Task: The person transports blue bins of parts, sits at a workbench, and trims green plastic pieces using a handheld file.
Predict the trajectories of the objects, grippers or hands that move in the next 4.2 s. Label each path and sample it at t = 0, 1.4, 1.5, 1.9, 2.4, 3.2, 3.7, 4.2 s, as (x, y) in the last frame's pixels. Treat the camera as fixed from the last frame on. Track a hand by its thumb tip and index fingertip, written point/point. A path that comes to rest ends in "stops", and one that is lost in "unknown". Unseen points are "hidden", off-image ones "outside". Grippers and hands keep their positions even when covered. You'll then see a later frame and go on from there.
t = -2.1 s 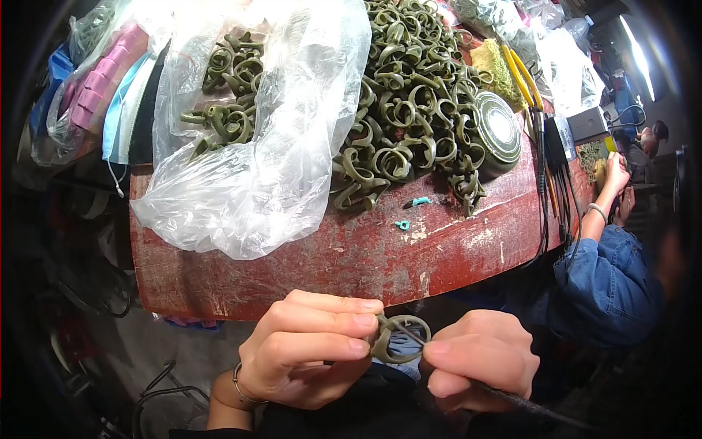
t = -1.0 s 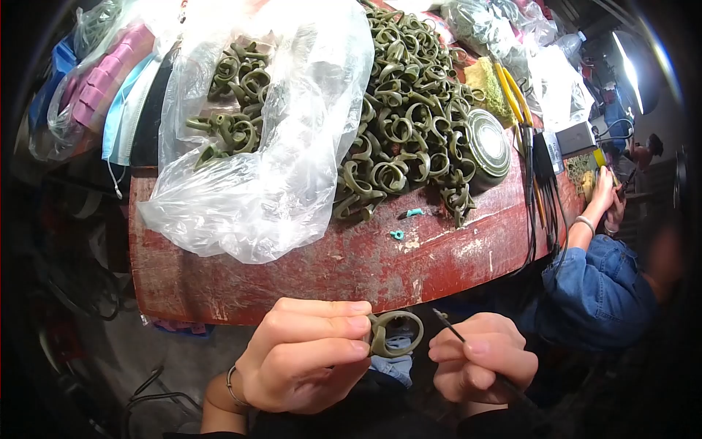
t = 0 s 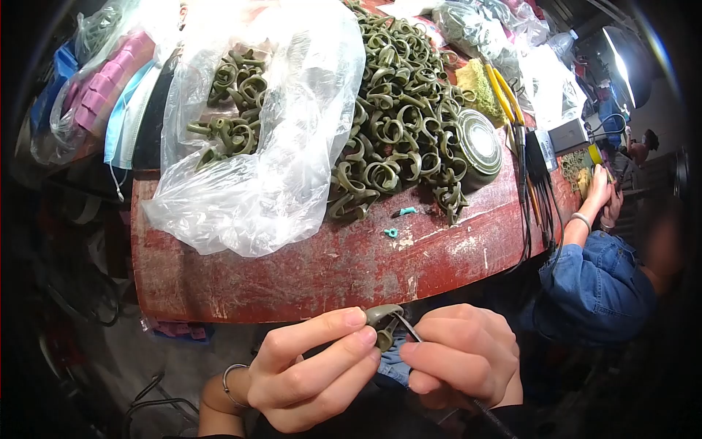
dark metal hand file: (455, 384) (493, 259) (500, 260) (518, 293) (521, 307) (506, 350) (502, 358) (474, 372)
olive green plastic ring piece: (383, 325) (396, 333) (397, 327) (403, 303) (406, 309) (422, 319) (417, 321) (413, 321)
left hand: (359, 344)/(372, 357) (380, 324)/(397, 307) (385, 324)/(400, 302) (393, 311)/(404, 295) (386, 317)/(404, 291) (390, 325)/(420, 301) (384, 332)/(405, 298) (388, 335)/(403, 299)
right hand: (393, 383)/(409, 349) (469, 267)/(438, 290) (479, 267)/(447, 290) (501, 294)/(461, 295) (493, 315)/(473, 292) (451, 344)/(468, 320) (438, 354)/(456, 330) (423, 343)/(449, 327)

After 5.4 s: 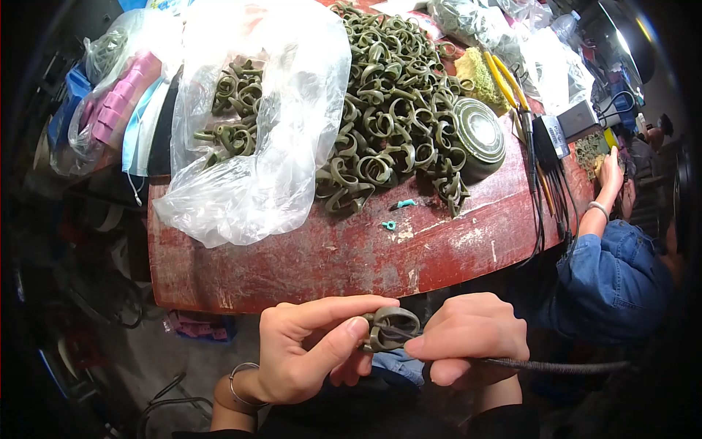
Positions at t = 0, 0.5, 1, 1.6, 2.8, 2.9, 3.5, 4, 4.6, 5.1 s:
dark metal hand file: (499, 362) (504, 351) (500, 352) (478, 369) (492, 350) (492, 352) (446, 319) (434, 329) (367, 255) (401, 310)
olive green plastic ring piece: (389, 328) (389, 324) (388, 325) (382, 313) (381, 319) (382, 316) (401, 315) (403, 300) (290, 255) hidden
olive green plastic ring piece: (353, 195) (353, 195) (353, 195) (353, 195) (353, 195) (353, 195) (353, 195) (353, 195) (348, 201) (358, 262)
left hand: (355, 321)/(385, 298) (357, 315)/(381, 309) (362, 311)/(383, 309) (348, 310)/(366, 283) (350, 314)/(365, 288) (352, 313)/(368, 285) (391, 330)/(393, 281) (388, 318)/(384, 280) (273, 257)/(290, 293) (362, 274)/(360, 231)
right hand: (432, 392)/(416, 345) (416, 367)/(423, 328) (437, 381)/(415, 335) (415, 379)/(423, 342) (452, 379)/(439, 338) (446, 372)/(439, 330) (397, 305)/(392, 288) (388, 305)/(373, 283) (361, 216)/(367, 200) (385, 289)/(381, 255)

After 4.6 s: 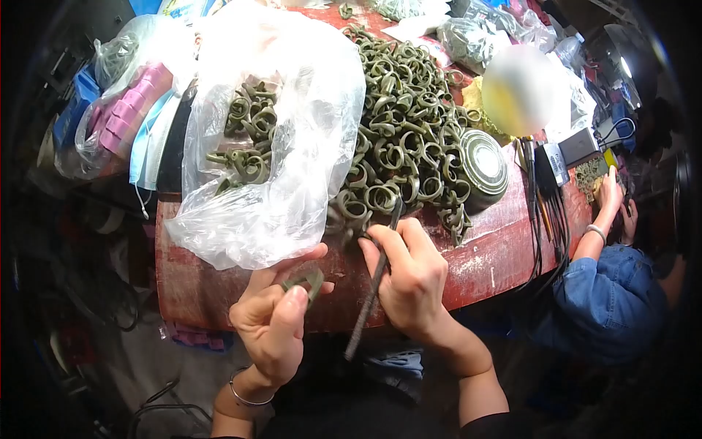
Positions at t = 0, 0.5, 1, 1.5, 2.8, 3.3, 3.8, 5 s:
dark metal hand file: (374, 283) (406, 336) (428, 292) hidden (469, 353) (437, 368) (492, 337) (501, 344)
olive green plastic ring piece: (358, 232) (371, 292) (379, 283) (369, 303) (355, 313) (369, 308) (378, 314) (397, 307)
left hand: (289, 286)/(303, 319) (373, 304)/(370, 263) (343, 269)/(359, 249) (356, 285)/(368, 270) (339, 308)/(368, 281) (355, 301)/(381, 277) (357, 304)/(396, 292) (395, 325)/(398, 281)
right hand: (369, 246)/(377, 231) (391, 316)/(390, 287) (405, 323)/(409, 310) (419, 300)/(392, 279) (400, 343)/(391, 316) (376, 363)/(385, 339) (456, 360)/(435, 325) (482, 362)/(462, 330)

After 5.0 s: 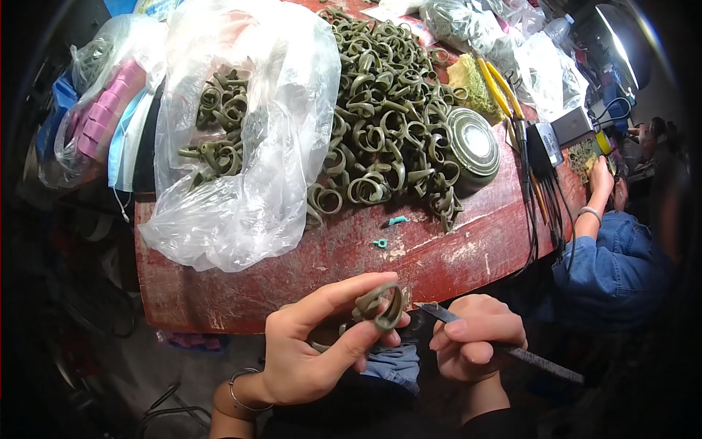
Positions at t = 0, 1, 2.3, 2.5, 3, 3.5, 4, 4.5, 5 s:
dark metal hand file: (499, 345) (475, 354) (467, 338) (475, 327) (477, 331) (472, 342) (458, 348) (459, 339) (470, 345)
olive green plastic ring piece: (380, 306) (372, 317) (378, 341) (373, 342) (365, 342) (375, 344) (374, 346) (362, 332) (363, 335)
left hand: (379, 325)/(381, 276) (351, 322)/(356, 280) (358, 331)/(381, 309) (355, 336)/(381, 306) (371, 345)/(393, 312) (372, 347)/(389, 316) (365, 348)/(383, 318) (354, 338)/(387, 302) (358, 336)/(384, 305)
right hand: (479, 367)/(455, 329) (468, 375)/(432, 343) (411, 356)/(403, 326) (449, 350)/(413, 326) (446, 356)/(415, 330) (456, 365)/(418, 346) (431, 366)/(413, 335) (439, 352)/(414, 327) (439, 363)/(405, 338)

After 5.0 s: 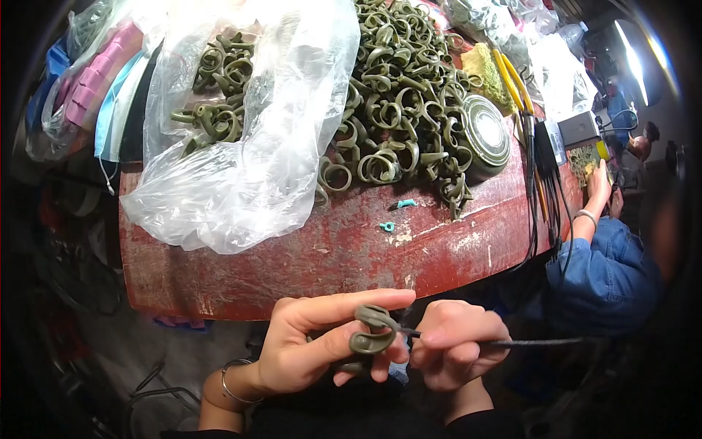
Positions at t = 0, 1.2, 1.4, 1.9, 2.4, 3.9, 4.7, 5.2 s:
dark metal hand file: (494, 342) (444, 343) (478, 365) (480, 383) (472, 358) (490, 377) stops
olive green plastic ring piece: (352, 365) hidden hidden (296, 403) (306, 389) hidden hidden hidden
olive green plastic ring piece: (374, 329) (330, 304) (331, 343) (356, 355) (369, 335) (387, 346) (388, 339) (385, 335)
left hand: (373, 331)/(395, 295) (315, 319)/(334, 292) (306, 345)/(342, 330) (311, 347)/(345, 368) (327, 328)/(353, 357) (349, 330)/(357, 369) (351, 318)/(356, 361) (350, 313)/(357, 354)
right hand: (462, 361)/(423, 334) (418, 315)/(411, 281) (435, 369)/(427, 312) (415, 408)/(404, 371) (398, 375)/(396, 347) (402, 396)/(404, 365) (412, 384)/(429, 359) (414, 378)/(433, 353)

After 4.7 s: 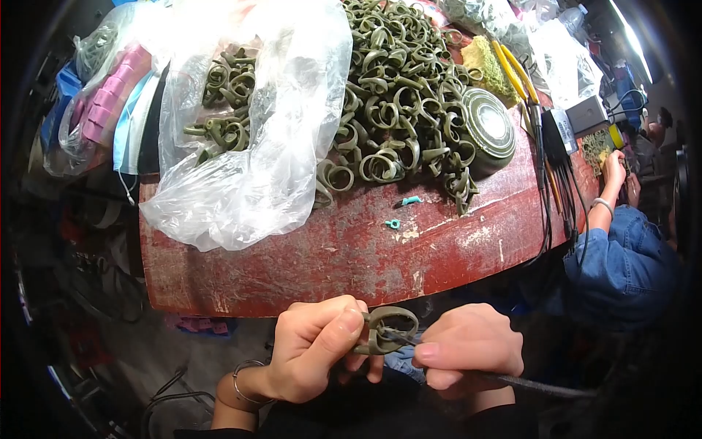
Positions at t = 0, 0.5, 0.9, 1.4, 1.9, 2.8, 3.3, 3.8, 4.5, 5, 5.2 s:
dark metal hand file: (488, 375) (486, 373) (469, 386) (469, 367) (437, 329) (498, 325) (497, 316) (489, 339) (500, 352) (468, 364) (469, 366)
olive green plastic ring piece: (387, 330) (384, 327) (385, 324) (384, 317) (364, 301) (359, 286) (369, 313) (368, 312) (392, 287) (396, 292) (390, 281)
left hand: (349, 309)/(358, 352) (349, 304)/(359, 346) (350, 305)/(361, 343) (352, 299)/(361, 340) (341, 263)/(347, 318) (342, 252)/(372, 239) (362, 265)/(397, 265) (359, 265)/(397, 266) (358, 270)/(375, 253) (358, 283)/(367, 262) (355, 281)/(347, 255)
right hand: (409, 377)/(422, 350) (412, 371)/(426, 344) (405, 373)/(429, 350) (411, 362)/(416, 340) (401, 309)/(392, 292) (420, 351)/(414, 322) (411, 348)/(408, 322) (412, 360)/(416, 334) (467, 361)/(465, 328) (402, 340)/(419, 323) (407, 346)/(426, 340)

